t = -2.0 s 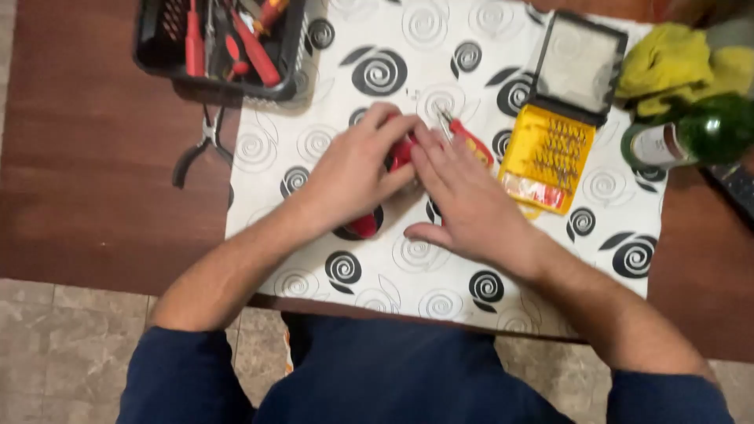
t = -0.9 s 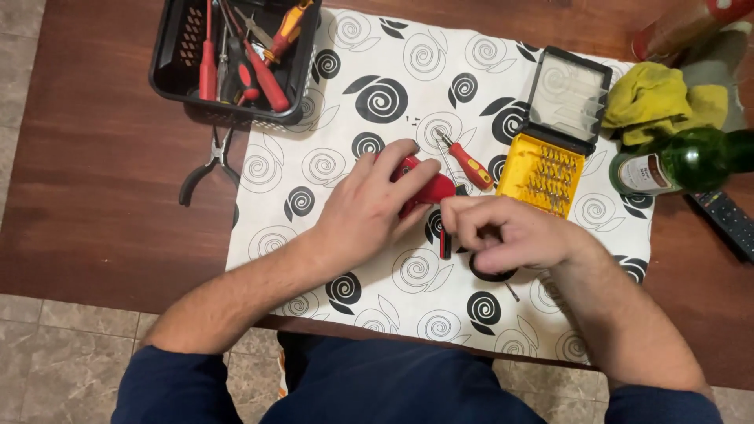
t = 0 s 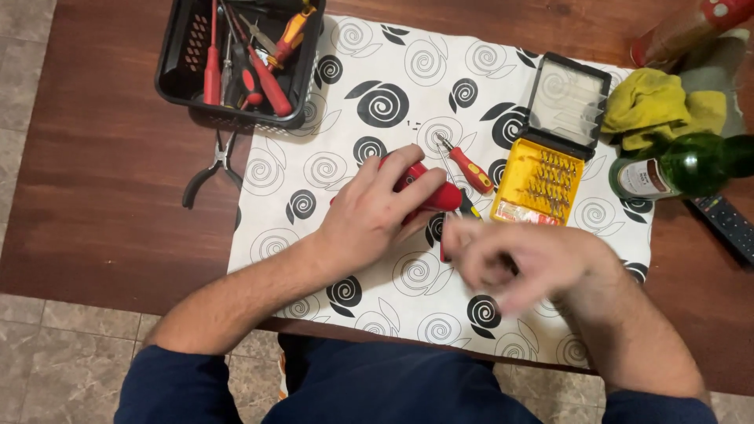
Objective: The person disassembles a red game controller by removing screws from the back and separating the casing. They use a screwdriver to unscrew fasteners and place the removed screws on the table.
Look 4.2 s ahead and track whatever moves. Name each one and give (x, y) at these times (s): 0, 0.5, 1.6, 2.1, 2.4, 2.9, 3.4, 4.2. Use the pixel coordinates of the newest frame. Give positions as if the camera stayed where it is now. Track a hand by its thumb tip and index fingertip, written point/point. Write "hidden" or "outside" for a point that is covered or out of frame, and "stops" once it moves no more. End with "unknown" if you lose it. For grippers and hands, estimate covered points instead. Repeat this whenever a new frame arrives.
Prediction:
red game controller: (412, 190) (414, 187) (410, 183) (415, 185) (413, 182) (415, 183) (414, 181) (445, 210)
left hand: (427, 208)/(439, 174) (435, 197)/(438, 173) (429, 195)/(436, 172) (427, 195)/(436, 173) (432, 195)/(436, 171) (429, 196)/(437, 171) (426, 201)/(440, 171) (466, 202)/(479, 139)
right hand: (494, 317)/(477, 292) (478, 311)/(466, 294) (504, 309)/(481, 290) (480, 297)/(460, 279) (521, 348)/(480, 318) (483, 315)/(461, 288) (475, 294)/(453, 259) (464, 203)/(482, 162)

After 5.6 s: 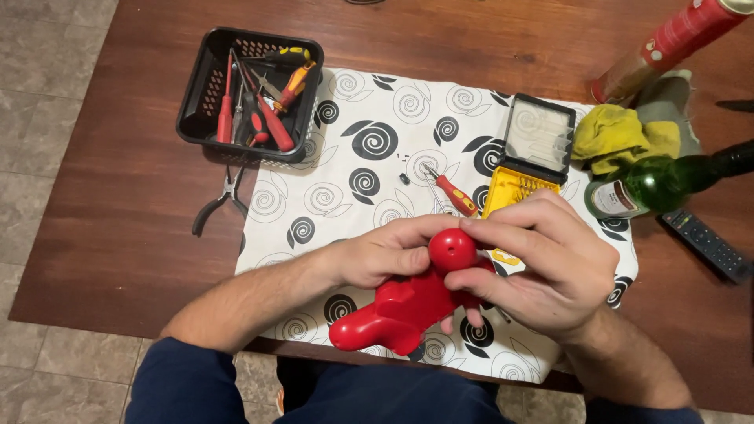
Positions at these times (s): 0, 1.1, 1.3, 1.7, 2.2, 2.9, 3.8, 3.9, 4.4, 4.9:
red game controller: (412, 297) (412, 308) (412, 309) (410, 309) (412, 307) (420, 304) (426, 267) (427, 273) (429, 280) (406, 284)
left hand: (425, 260)/(486, 234) (423, 271)/(486, 248) (422, 272)/(486, 248) (420, 271)/(489, 252) (427, 268)/(486, 256) (434, 276)/(495, 260) (445, 242)/(487, 212) (454, 254)/(490, 224) (465, 267)/(495, 234) (428, 260)/(454, 229)
right hand: (444, 278)/(472, 222) (447, 292)/(472, 237) (445, 291)/(472, 240) (442, 291)/(472, 236) (445, 290)/(474, 233) (514, 307)/(504, 175) (613, 187)/(489, 95) (606, 181)/(484, 94) (593, 169)/(477, 99) (480, 171)/(469, 151)

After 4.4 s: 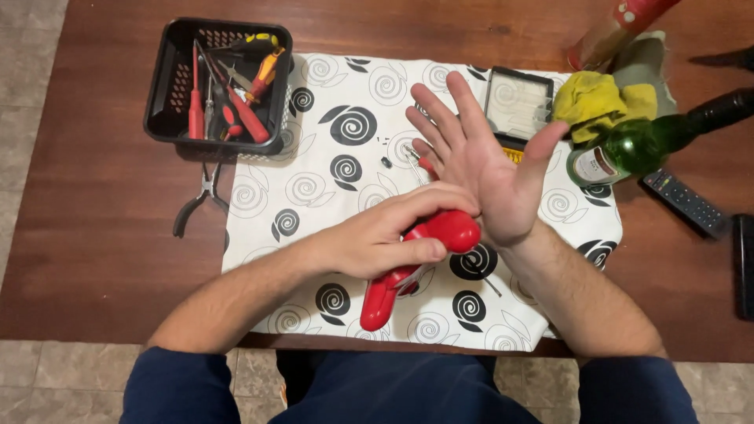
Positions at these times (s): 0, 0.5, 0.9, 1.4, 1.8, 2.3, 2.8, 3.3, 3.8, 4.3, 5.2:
red game controller: (412, 261) (390, 264) (381, 241) (378, 238) (383, 241) (305, 219) (298, 233) (324, 324) (328, 321) (330, 328) (331, 317)
black plastic tool basket: (219, 87) (219, 87) (219, 87) (219, 87) (219, 87) (219, 87) (219, 86) (303, 166) (301, 179) (311, 181) (311, 181)
black and yellow screwdriver with silver shaft: (251, 41) (251, 41) (251, 41) (251, 41) (251, 41) (251, 41) (251, 41) (251, 41) (251, 41) (251, 41) (420, 175)
left hand: (446, 246)/(475, 210) (410, 242)/(435, 208) (387, 198)/(413, 199) (391, 198)/(412, 195) (396, 200)/(414, 192) (285, 169)/(311, 149) (277, 181)/(310, 165) (333, 305)/(371, 278) (338, 300)/(372, 277) (338, 308)/(371, 278) (343, 294)/(372, 268)
right hand: (564, 135)/(447, 73) (457, 148)/(445, 129) (432, 219)/(434, 202) (432, 213)/(435, 194) (430, 217)/(435, 194) (318, 163)/(298, 135) (271, 140)/(280, 131) (356, 233)/(371, 237) (355, 260)/(350, 230) (307, 253)/(298, 245) (421, 181)/(434, 166)

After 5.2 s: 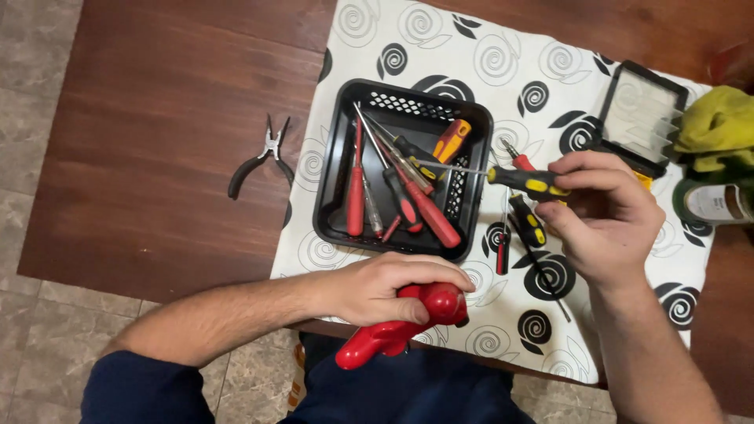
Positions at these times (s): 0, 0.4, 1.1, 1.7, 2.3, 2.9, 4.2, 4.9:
red game controller: (401, 323) (405, 322) (415, 255) (477, 302) (484, 293) stops
black plastic tool basket: (403, 172) (403, 172) (405, 97) (400, 89) stops
black and yellow screwdriver with silver shaft: (512, 178) (524, 192) (561, 204) (631, 247) (586, 245) (571, 231) (577, 266) (583, 269)
small thin red and black screwdriver: (503, 245) (503, 245) (503, 245) (503, 245) (503, 245) (500, 245) (679, 272) (714, 284)
left hand: (435, 312)/(466, 287) (431, 313)/(466, 281) (397, 201)/(427, 159) (474, 252)/(490, 230) (504, 202)/(487, 204) (513, 202)/(486, 194) (635, 237)/(655, 234) (634, 235)/(649, 231)
right hand: (539, 196)/(561, 183) (549, 207)/(574, 195) (577, 223)/(600, 214) (621, 267)/(651, 257) (578, 263)/(597, 236) (563, 258)/(580, 224) (559, 284)/(596, 256) (569, 288)/(600, 254)

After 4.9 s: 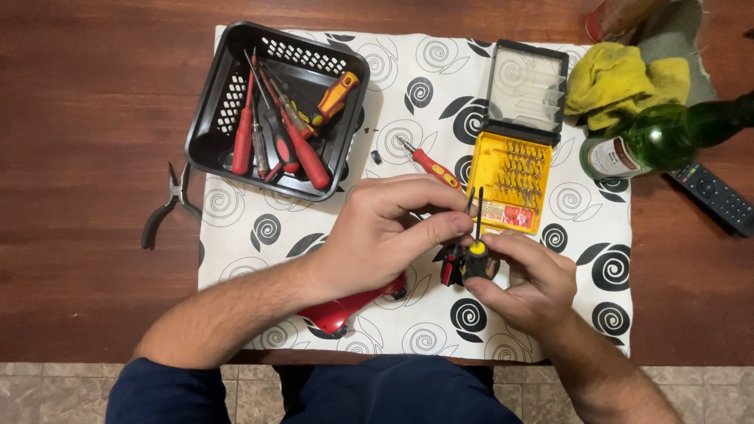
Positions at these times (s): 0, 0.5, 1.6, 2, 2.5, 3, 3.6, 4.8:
red game controller: (351, 304) (351, 304) (351, 304) (351, 304) (338, 300) (345, 297) (348, 258) (354, 260)
black and yellow screwdriver with silver shaft: (477, 252) (471, 257) (494, 243) (497, 230) (494, 228) (499, 214) (490, 247) (417, 229)
small thin red and black screwdriver: (454, 256) (450, 262) (419, 205) (403, 205) (383, 179) stops
left hand: (465, 214)/(477, 208) (460, 211)/(468, 203) (435, 162)/(444, 156) (404, 159)/(410, 134) (380, 295)/(374, 236) (397, 277)/(407, 235) (389, 224)/(397, 190) (392, 227)/(399, 193)
right hand: (470, 273)/(490, 233) (470, 283)/(483, 237) (489, 273)/(498, 229) (493, 255)/(507, 214) (492, 251)/(502, 211) (507, 235)/(504, 202) (479, 252)/(486, 234) (438, 228)/(440, 247)

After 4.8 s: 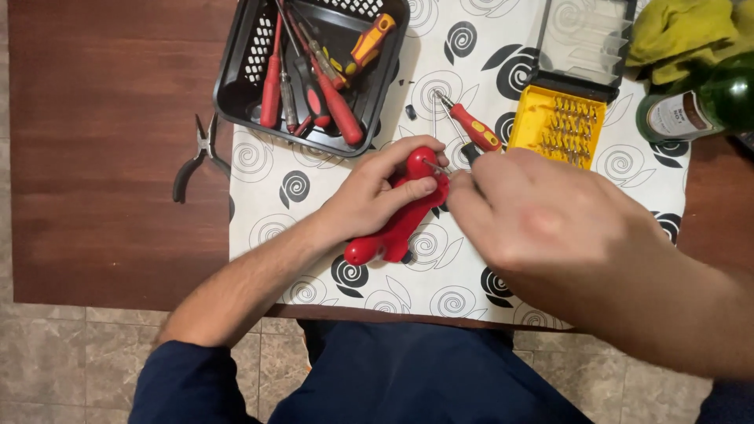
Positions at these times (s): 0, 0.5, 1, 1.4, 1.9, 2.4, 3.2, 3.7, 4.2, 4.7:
red game controller: (401, 212) (397, 214) (394, 215) (397, 216) (399, 212) (400, 224) (400, 220) (404, 228) stops
black and yellow screwdriver with silver shaft: (471, 180) (470, 179) (464, 171) (465, 172) (466, 163) (484, 198) (487, 172) (469, 177) (476, 192) (477, 182)
left hand: (434, 182)/(442, 146) (433, 186)/(442, 147) (429, 178)/(436, 147) (431, 182)/(438, 149) (427, 175)/(431, 139) (432, 192)/(438, 149) (431, 185)/(435, 148) (438, 195)/(443, 160) (438, 199)/(445, 161) (438, 203)/(445, 166)
right hand: (495, 180)/(495, 200) (445, 231)/(449, 181) (481, 180)/(452, 176) (444, 219)/(442, 183) (494, 150)/(472, 151) (471, 240)/(527, 224) (508, 209)/(495, 195) (487, 224)/(489, 200) (466, 233)/(509, 243) (484, 212)/(506, 206)

